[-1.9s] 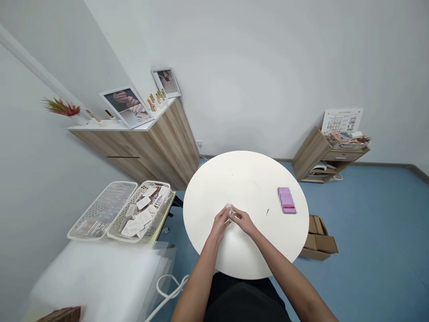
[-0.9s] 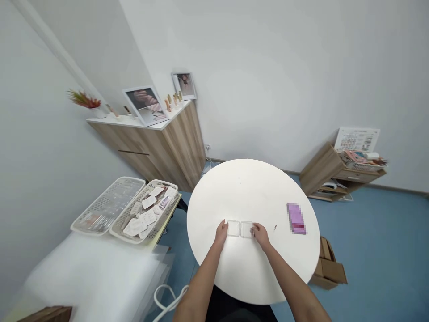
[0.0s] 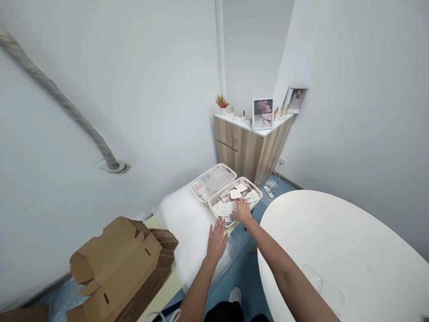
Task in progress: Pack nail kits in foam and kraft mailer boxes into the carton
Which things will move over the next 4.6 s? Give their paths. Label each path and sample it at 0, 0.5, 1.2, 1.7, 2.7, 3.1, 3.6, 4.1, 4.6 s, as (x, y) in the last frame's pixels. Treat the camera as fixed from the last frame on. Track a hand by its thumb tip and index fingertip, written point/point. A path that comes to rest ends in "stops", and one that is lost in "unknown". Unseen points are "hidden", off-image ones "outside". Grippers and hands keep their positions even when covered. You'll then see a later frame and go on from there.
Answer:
clear plastic nail case: (323, 288) (323, 288) (323, 288) (323, 288) (323, 288) (323, 288) (323, 288) (323, 288) (333, 284)
purple press-on nail card: hidden hidden (234, 207) (235, 205) (230, 197) (234, 197) (288, 216) (316, 273) (331, 279)
pink press-on nail card: hidden hidden hidden hidden (233, 210) (235, 213) (229, 209) (224, 206) (224, 206)
left hand: (226, 233)/(227, 220) (227, 230)/(227, 218) (226, 213)/(229, 215) (226, 211)/(228, 214) (227, 202)/(219, 193) (228, 205)/(225, 197) (226, 205)/(223, 195) (287, 265)/(288, 252) (306, 286)/(303, 266)
right hand: (234, 211)/(233, 200) (238, 207)/(236, 206) (240, 208)/(237, 206) (240, 208)/(238, 208) (237, 195)/(237, 197) (237, 192)/(240, 197) (288, 210)/(290, 213) (320, 270)/(316, 266) (341, 292)/(339, 286)

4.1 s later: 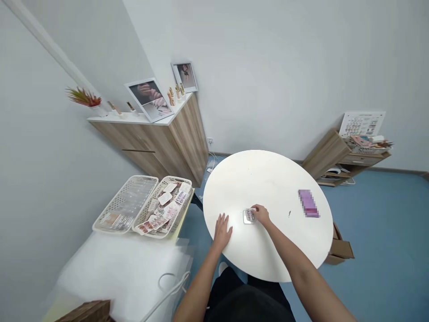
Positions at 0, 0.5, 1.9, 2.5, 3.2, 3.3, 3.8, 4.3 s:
clear plastic nail case: (249, 217) (258, 215) (256, 213) (260, 207) stops
purple press-on nail card: (249, 216) (258, 210) stops
white foam sheet: (121, 273) (121, 273) (121, 273) (121, 273) (121, 273) (121, 273) (121, 273) (126, 281)
left hand: (232, 227)/(230, 216) (249, 229)/(244, 216) (248, 233)/(250, 217) (252, 227)/(254, 212) (189, 277)/(185, 263) (177, 295)/(169, 281) (154, 309)/(142, 297) (135, 320)/(123, 304)
right hand: (253, 211)/(251, 209) (268, 214)/(267, 211) (257, 226)/(253, 217) (259, 224)/(256, 211) (217, 238)/(208, 231) (204, 253)/(194, 246) (160, 283)/(148, 276) (164, 305)/(142, 290)

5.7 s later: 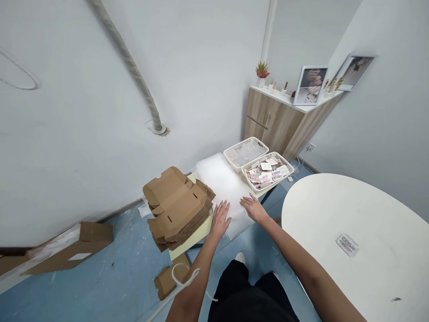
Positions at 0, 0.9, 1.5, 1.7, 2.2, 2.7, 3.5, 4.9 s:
clear plastic nail case: (347, 244) (347, 244) (347, 244) (349, 239) (351, 237) (365, 247) (339, 249) (350, 268)
purple press-on nail card: (347, 244) (347, 244) (347, 244) (353, 240) (361, 244) (370, 247) hidden hidden
white foam sheet: (225, 191) (321, 244) (311, 247) (317, 249) (317, 249) (317, 249) (320, 253) (335, 257)
left hand: (227, 217)/(231, 204) (337, 281)/(347, 280) (313, 251)/(314, 239) (323, 259)/(312, 237) (326, 258)/(327, 233) (338, 250)/(350, 231) (326, 268)/(332, 261) (338, 263)/(352, 263)
right hand: (246, 207)/(238, 204) (406, 317)/(385, 290) (361, 293)/(344, 272) (343, 257)/(340, 242) (352, 244)/(359, 232) (367, 255)/(375, 241) (340, 260)/(343, 241) (366, 277)/(368, 280)

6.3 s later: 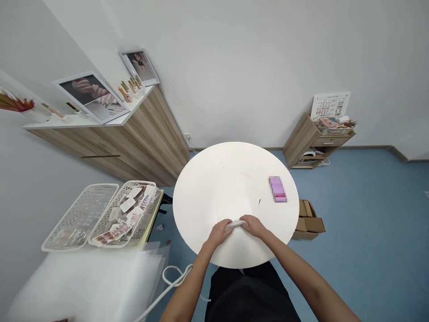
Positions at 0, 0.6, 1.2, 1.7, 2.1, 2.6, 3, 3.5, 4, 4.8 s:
white foam sheet: (235, 223) (233, 216) (235, 216) (235, 227) (234, 220) (234, 213) (232, 214) (235, 212) (230, 207) (225, 205)
left hand: (232, 227)/(233, 224) (228, 216)/(228, 211) (231, 222)/(235, 212) (231, 237)/(235, 223) (232, 222)/(233, 221) (227, 216)/(231, 207) (228, 222)/(232, 211) (232, 224)/(235, 211) (233, 227)/(235, 213) unknown
right hand: (244, 224)/(240, 222) (241, 215)/(240, 212) (239, 222)/(235, 211) (243, 235)/(236, 222) (241, 223)/(237, 221) (237, 213)/(234, 206) (236, 216)/(233, 208) (249, 212)/(253, 210) (239, 216)/(234, 210) (240, 228)/(231, 216)

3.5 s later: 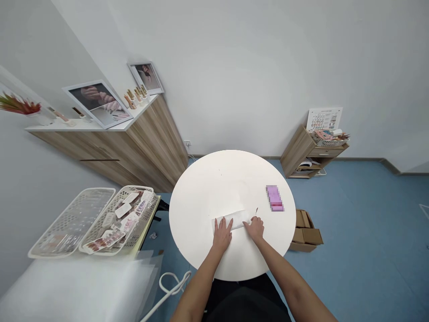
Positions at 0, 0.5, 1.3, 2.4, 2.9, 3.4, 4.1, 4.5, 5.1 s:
white foam sheet: (233, 220) (227, 215) (222, 213) (227, 208) (228, 209) (228, 208) (227, 203) (227, 201) (227, 194)
right hand: (246, 221)/(250, 219) (236, 224)/(231, 218) (237, 237)/(228, 224) (242, 238)/(232, 229) (237, 233)/(230, 225) (234, 227)/(228, 222) (229, 202)/(226, 202) (230, 212)/(226, 203) (229, 192)/(228, 194)

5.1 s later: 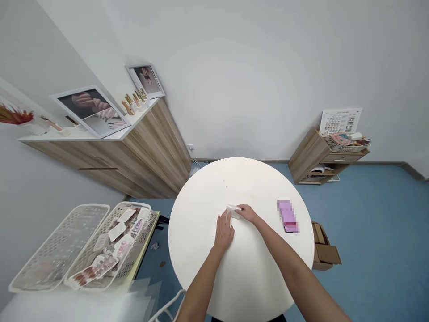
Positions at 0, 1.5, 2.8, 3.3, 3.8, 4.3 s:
left hand: (231, 226)/(231, 211) outside outside outside unknown
right hand: (236, 210)/(235, 211) (188, 276)/(178, 268) outside outside outside (183, 285)/(165, 285)

